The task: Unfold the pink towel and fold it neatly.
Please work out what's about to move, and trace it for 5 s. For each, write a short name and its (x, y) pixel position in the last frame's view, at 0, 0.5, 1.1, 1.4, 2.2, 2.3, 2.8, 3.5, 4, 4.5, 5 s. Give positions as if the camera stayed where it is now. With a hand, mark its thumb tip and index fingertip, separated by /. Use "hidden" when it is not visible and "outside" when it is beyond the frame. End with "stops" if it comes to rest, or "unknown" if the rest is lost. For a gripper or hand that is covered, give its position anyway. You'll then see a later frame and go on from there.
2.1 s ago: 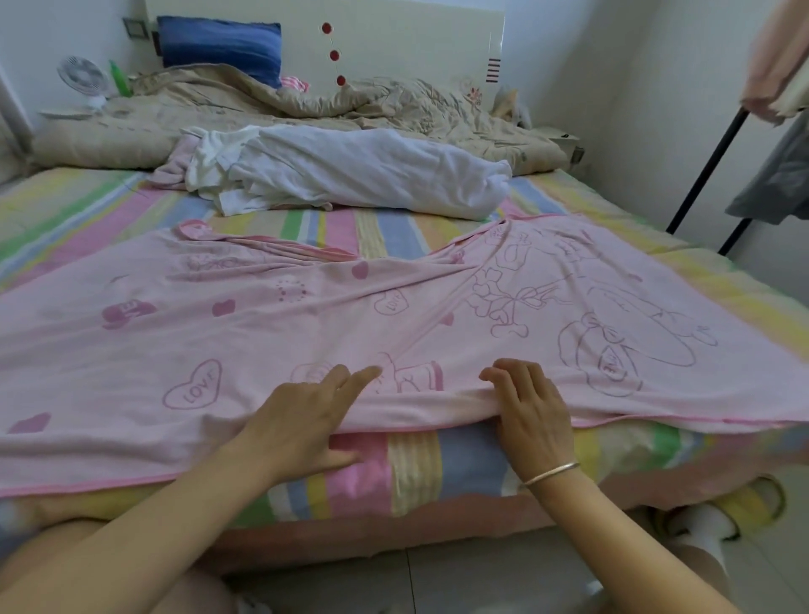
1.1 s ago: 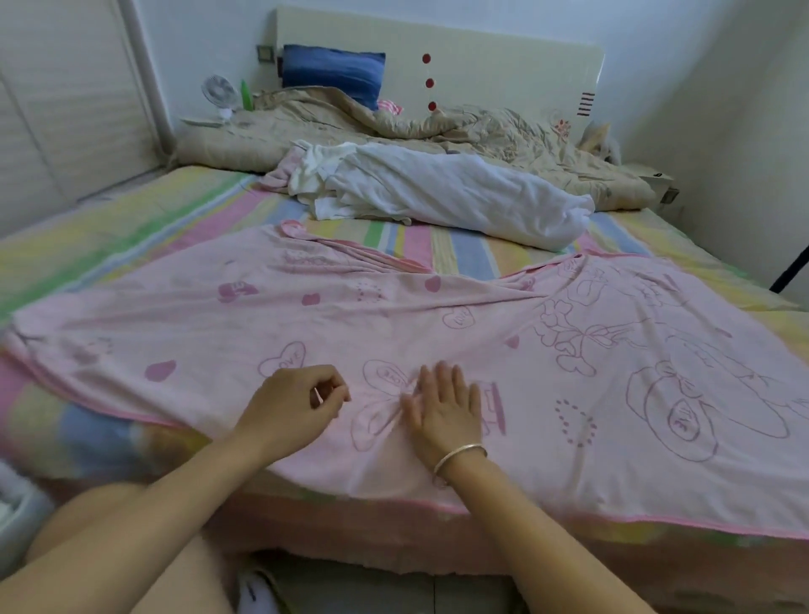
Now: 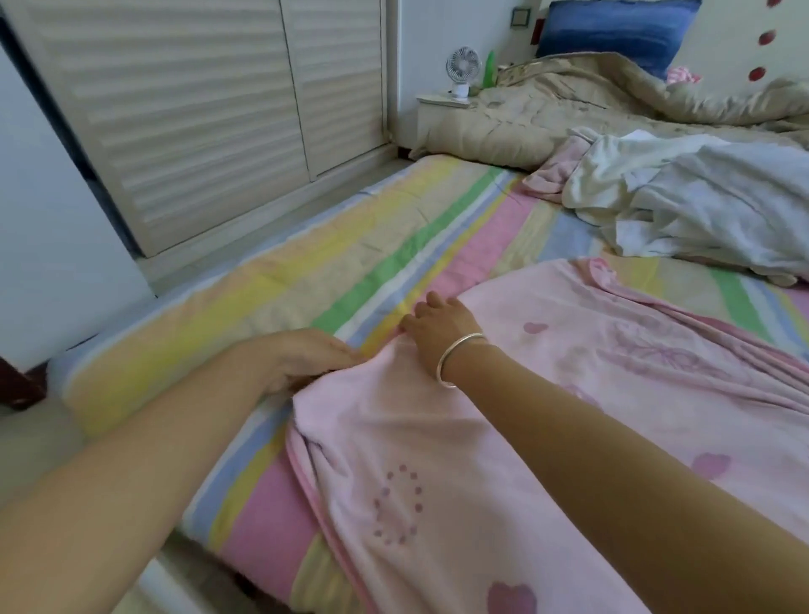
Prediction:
pink towel with cartoon print: (619, 418) (551, 480) (440, 521) (507, 489) (610, 391) (591, 360) (528, 318) (586, 333) outside outside (695, 478)
left hand: (380, 376)/(369, 379) (334, 394)/(321, 416) (227, 423)/(201, 432) (337, 348)/(348, 330) (535, 232)/(515, 227) (539, 202)/(506, 209) (463, 208)/(463, 203) (483, 236)/(497, 223) outside outside/(773, 348) (316, 387)/(311, 350)
right hand: (418, 328)/(404, 314) (433, 334)/(434, 326) (341, 322)/(326, 305) (423, 315)/(401, 283) (646, 262)/(640, 263) (640, 230)/(632, 230) (591, 229)/(587, 230) (559, 256)/(562, 230) outside outside (367, 438)/(387, 385)

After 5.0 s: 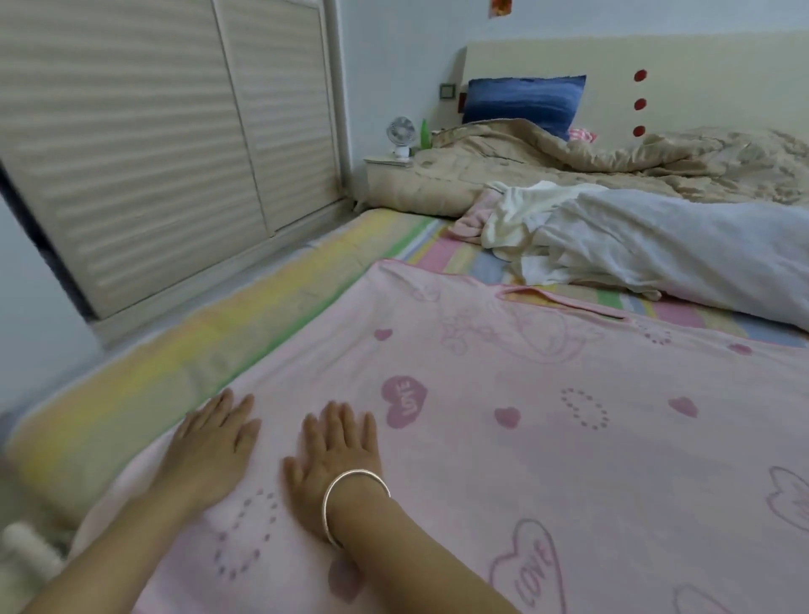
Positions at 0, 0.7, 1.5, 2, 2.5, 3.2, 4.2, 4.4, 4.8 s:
pink towel with cartoon print: (556, 456) (561, 470) outside outside outside outside outside outside outside
left hand: (253, 418)/(249, 386) (382, 460)/(345, 451) outside unknown
right hand: (293, 454)/(314, 409) (384, 401)/(361, 428) outside unknown

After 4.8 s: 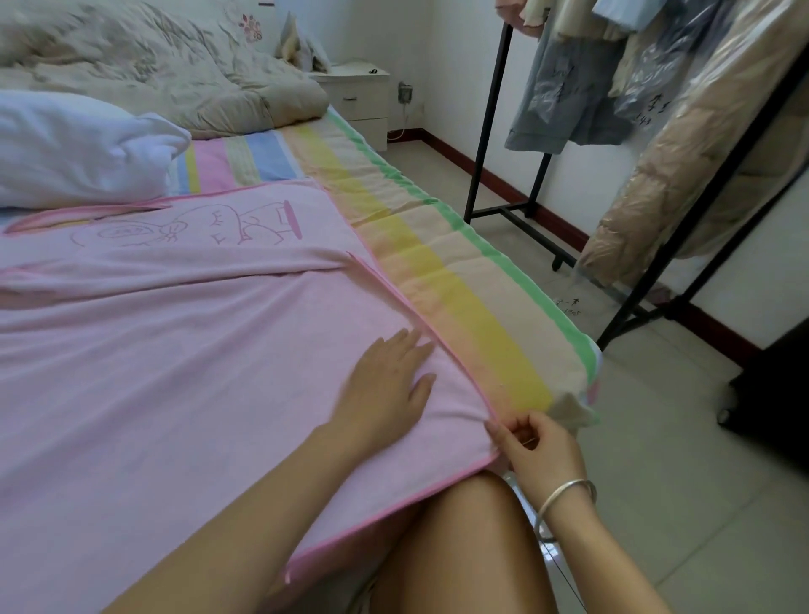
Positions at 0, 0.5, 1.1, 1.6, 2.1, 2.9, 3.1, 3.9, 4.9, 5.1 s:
pink towel with cartoon print: (190, 373) (104, 431) (61, 447) outside outside (151, 350) (149, 336) (161, 300) (236, 268) (242, 261)
left hand: (430, 372)/(427, 340) (118, 551)/(165, 512) outside outside outside (70, 275)/(79, 246) (91, 282)/(64, 252) (105, 207)/(103, 210) (213, 200)/(212, 201) (179, 178)/(186, 179)
right hand: (484, 421)/(503, 437) (272, 521)/(287, 517) outside outside outside (204, 244)/(182, 235) (187, 244)/(178, 247) (203, 145)/(218, 165) (284, 186)/(296, 193) (300, 167)/(307, 170)

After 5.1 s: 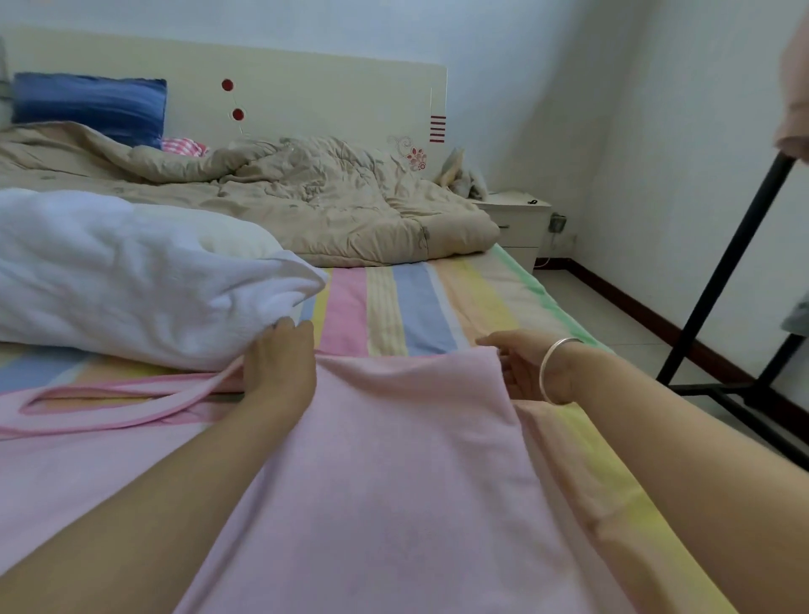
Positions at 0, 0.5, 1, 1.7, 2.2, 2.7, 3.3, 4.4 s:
pink towel with cartoon print: (341, 506) (333, 514) (319, 522) outside outside outside outside (40, 562)
left hand: (291, 340)/(301, 339) (294, 373)/(306, 369) (285, 382)/(291, 392) outside/(550, 558) outside outside outside outside
right hand: (474, 348)/(487, 358) (466, 361)/(495, 374) (460, 356)/(482, 378) (557, 537)/(584, 551) outside outside outside/(6, 385) outside

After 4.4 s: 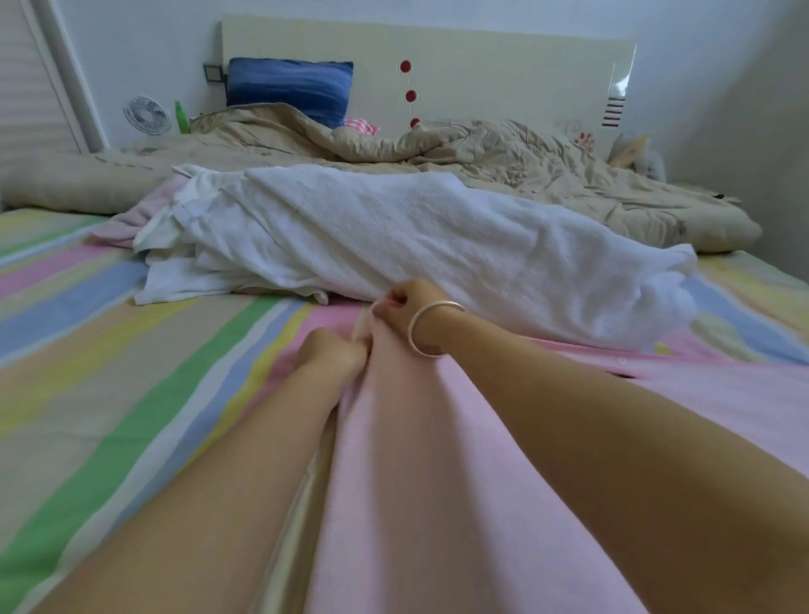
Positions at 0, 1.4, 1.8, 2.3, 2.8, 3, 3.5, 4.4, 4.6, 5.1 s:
pink towel with cartoon print: (487, 500) (608, 555) outside hidden hidden hidden hidden hidden hidden hidden
left hand: (368, 330)/(340, 350) (394, 355)/(403, 350) (317, 612)/(372, 572) unknown
right hand: (380, 309)/(392, 319) (796, 391)/(774, 387) outside unknown

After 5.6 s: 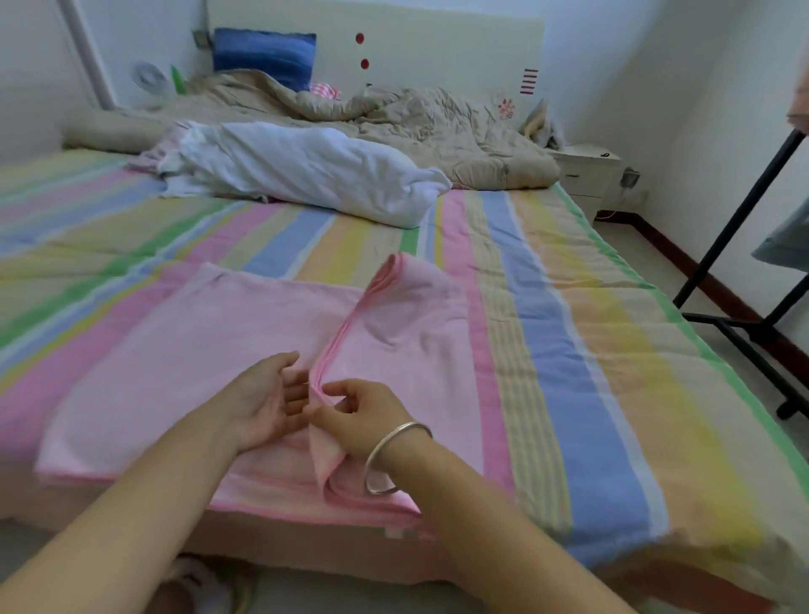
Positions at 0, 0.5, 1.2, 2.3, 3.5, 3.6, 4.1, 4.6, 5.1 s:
pink towel with cartoon print: (297, 354) (285, 373) (295, 394) (258, 370) (243, 373) (245, 374) (243, 385) (280, 365) (382, 362)
left hand: (304, 357)/(331, 377) (349, 380)/(336, 385) (185, 367)/(187, 362) (156, 339)/(152, 355) (138, 357)/(122, 375) (137, 357)/(118, 372) (122, 377)/(130, 383) (202, 324)/(218, 315) (465, 395)/(456, 388)
right hand: (306, 409)/(314, 396) (378, 284)/(381, 276) (301, 333)/(319, 309) (186, 253)/(212, 257) (199, 266)/(187, 262) (207, 261)/(199, 266) (152, 307)/(197, 277) (262, 231)/(243, 230) (459, 308)/(452, 302)

